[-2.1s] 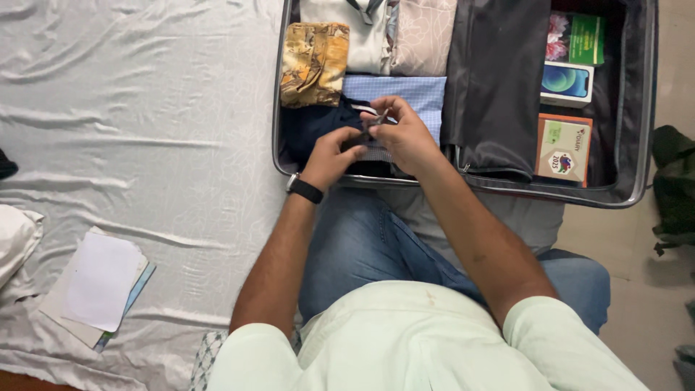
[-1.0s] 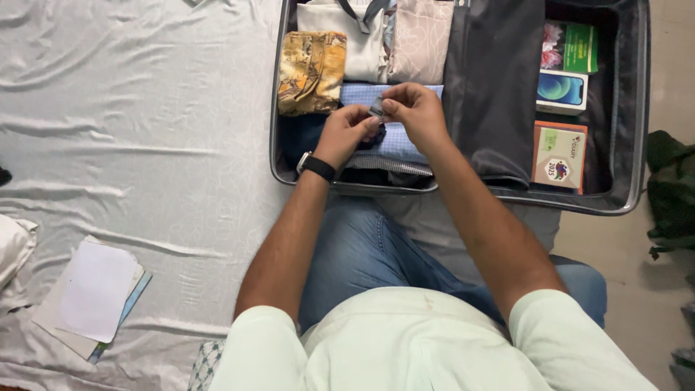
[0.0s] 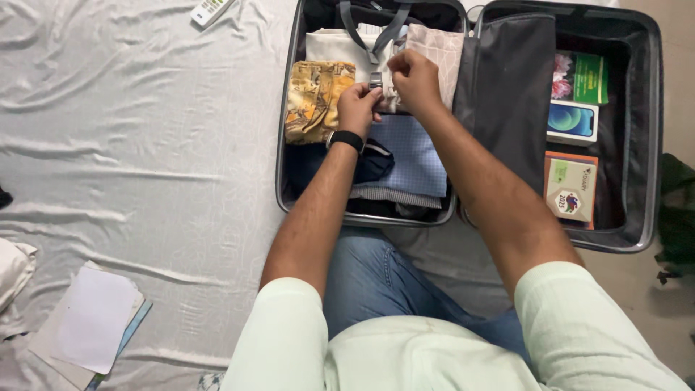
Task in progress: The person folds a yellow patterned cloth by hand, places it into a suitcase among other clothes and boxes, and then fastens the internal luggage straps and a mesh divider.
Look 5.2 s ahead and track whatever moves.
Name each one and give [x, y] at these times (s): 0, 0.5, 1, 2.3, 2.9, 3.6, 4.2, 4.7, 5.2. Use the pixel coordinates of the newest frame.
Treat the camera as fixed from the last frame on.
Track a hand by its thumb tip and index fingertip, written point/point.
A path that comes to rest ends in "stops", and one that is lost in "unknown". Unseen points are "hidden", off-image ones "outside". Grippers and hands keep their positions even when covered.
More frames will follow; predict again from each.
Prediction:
gray luggage strap with buckle clip: [375, 84] [376, 81] [371, 81] [371, 82] [370, 84] [371, 83] [363, 90] [359, 89] [361, 139]
left hand: [379, 90]/[381, 92] [377, 87]/[381, 89] [373, 85]/[376, 88] [373, 86]/[376, 91] [372, 87]/[375, 91] [373, 87]/[376, 92] [373, 91]/[376, 93] [370, 92]/[370, 87] [360, 150]/[358, 131]
right hand: [397, 72]/[390, 64] [383, 52]/[367, 49] [379, 45]/[374, 42] [376, 55]/[367, 58] [381, 52]/[370, 58] [378, 59]/[369, 63] [369, 76]/[361, 72] [390, 91]/[381, 72] [399, 161]/[396, 151]

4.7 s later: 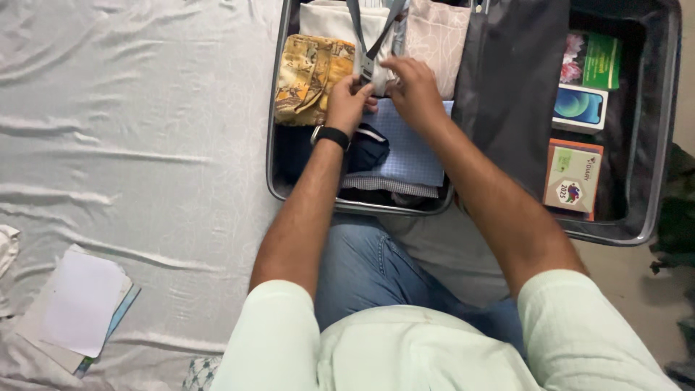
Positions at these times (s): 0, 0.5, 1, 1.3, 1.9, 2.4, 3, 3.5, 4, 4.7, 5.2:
gray luggage strap with buckle clip: [359, 84] [362, 137] [366, 152] [381, 169] stops
dark gray fabric suitcase divider: [510, 96] [510, 96] [510, 96] [510, 96] [510, 96] [510, 96] [510, 96] [496, 102] [510, 84] [490, 99] [453, 95]
left hand: [370, 86]/[371, 81] [359, 146]/[357, 127] [359, 170]/[357, 147] [362, 187]/[366, 172] [363, 197]/[371, 178] [357, 193]/[363, 174] [437, 217]/[448, 194] [477, 217]/[490, 196] [530, 177]/[546, 161] [490, 154]/[516, 137] [426, 121]/[438, 84]
right hand: [391, 87]/[383, 67] [399, 159]/[397, 149] [406, 198]/[403, 187] [422, 211]/[419, 199] [426, 235]/[426, 221] [472, 258]/[474, 242] [542, 222]/[564, 207] [520, 207]/[543, 198] [506, 216]/[531, 181] [469, 231]/[466, 216] [457, 231]/[450, 209]

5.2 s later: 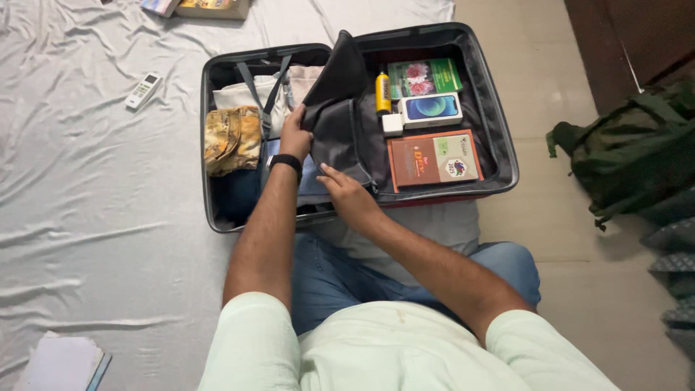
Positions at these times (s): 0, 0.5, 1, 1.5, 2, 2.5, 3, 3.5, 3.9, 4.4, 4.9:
dark gray fabric suitcase divider: [340, 117] [330, 125] [335, 127] [345, 125] [346, 123] [344, 132] [326, 139] [317, 129] [315, 137] [311, 147] [311, 147]
left hand: [308, 133]/[303, 105] [291, 148]/[291, 140] [291, 155]/[294, 149] [322, 149]/[319, 144] [326, 166]/[319, 153] [303, 167]/[316, 156] [309, 175]/[288, 145] [258, 191]/[253, 162] [248, 199]/[246, 174] [259, 195]/[250, 176] [278, 202]/[260, 180]
right hand: [337, 194]/[321, 177] [319, 202]/[299, 186] [340, 180]/[348, 160] [329, 202]/[330, 177] [302, 212]/[303, 203] [355, 129]/[359, 129] [307, 112]/[321, 70] [272, 149]/[264, 100] [275, 145]/[266, 106] [356, 171]/[358, 150] [428, 185]/[433, 163]

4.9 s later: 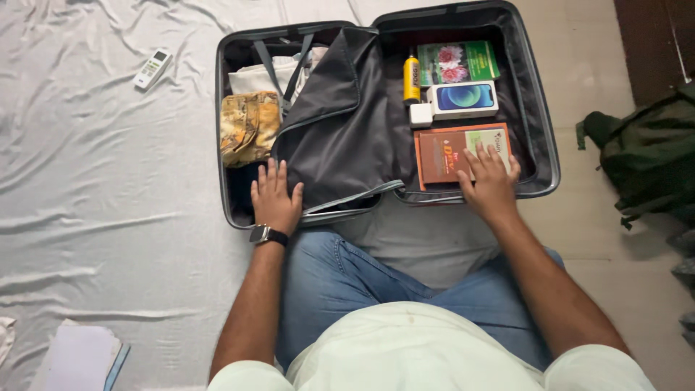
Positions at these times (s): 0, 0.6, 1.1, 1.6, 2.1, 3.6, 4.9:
left hand: [300, 185]/[281, 161] [301, 182]/[282, 159] [294, 165]/[277, 141] [292, 155]/[276, 133] [307, 129]/[282, 109] [498, 69]/[472, 45] outside
right hand: [459, 173]/[466, 150] [465, 179]/[471, 154] [480, 141]/[480, 105] [470, 169]/[442, 158] [467, 153]/[462, 117] outside outside

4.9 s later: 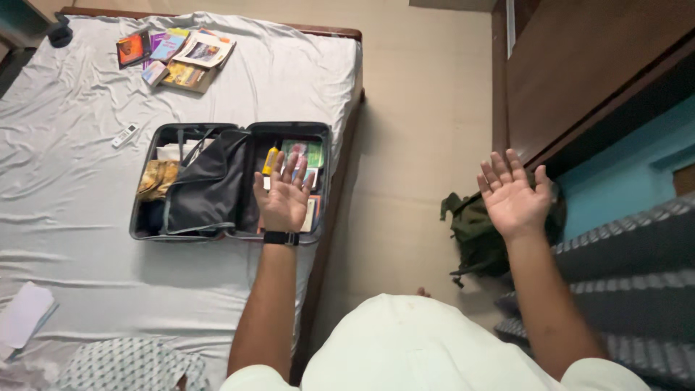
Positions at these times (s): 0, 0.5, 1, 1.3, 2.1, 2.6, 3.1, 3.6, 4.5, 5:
left hand: [255, 174]/[282, 152] [297, 153]/[317, 130] [318, 144]/[337, 125] [335, 131]/[356, 115] [321, 46]/[342, 39] [287, 23]/[307, 17] outside outside outside outside
right hand: [543, 167]/[508, 150] [598, 117]/[560, 105] [635, 144]/[598, 131] [654, 160]/[616, 146] [577, 82]/[551, 76] [535, 41]/[513, 37] outside outside outside outside

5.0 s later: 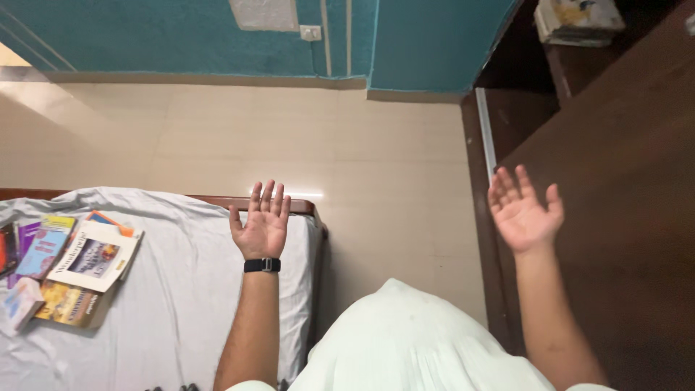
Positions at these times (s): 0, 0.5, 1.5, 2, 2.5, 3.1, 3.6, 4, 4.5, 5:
left hand: [229, 206]/[258, 183] [176, 148]/[202, 125] [219, 60]/[239, 48] [209, 39]/[231, 29] [202, 50]/[224, 42] [145, 84]/[161, 73] [117, 85]/[131, 69] [98, 102]/[111, 83] [32, 122]/[51, 103] outside
right hand: [556, 183]/[521, 167] [499, 87]/[459, 85] outside outside outside outside outside outside outside outside

